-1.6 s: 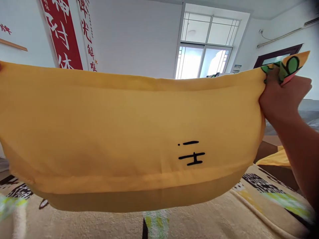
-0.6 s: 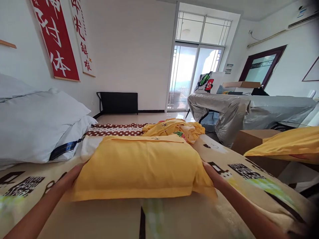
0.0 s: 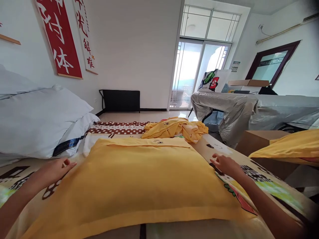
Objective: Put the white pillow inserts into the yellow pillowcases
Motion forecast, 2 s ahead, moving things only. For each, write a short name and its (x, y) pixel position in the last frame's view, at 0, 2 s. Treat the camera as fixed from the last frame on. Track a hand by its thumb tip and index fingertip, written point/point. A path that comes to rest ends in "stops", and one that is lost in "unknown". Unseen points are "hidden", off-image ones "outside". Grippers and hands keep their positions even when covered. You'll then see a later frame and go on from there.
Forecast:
yellow pillow with rabbit print: (145, 183) (143, 176)
right hand: (207, 158)/(208, 159) (128, 150)/(129, 146)

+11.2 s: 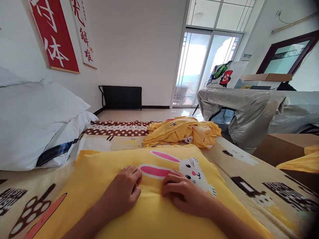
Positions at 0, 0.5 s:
yellow pillow with rabbit print: (150, 199) (157, 198)
left hand: (134, 186)/(138, 187) (144, 197)/(155, 190)
right hand: (174, 194)/(165, 201) (202, 189)/(199, 199)

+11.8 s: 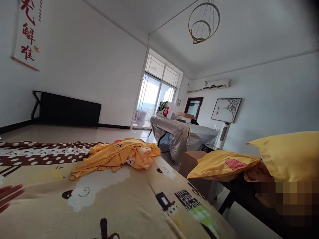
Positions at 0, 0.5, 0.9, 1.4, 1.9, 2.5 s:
empty yellow pillowcase: (114, 155) (114, 155) (114, 155) (114, 155) (112, 151) (89, 166)

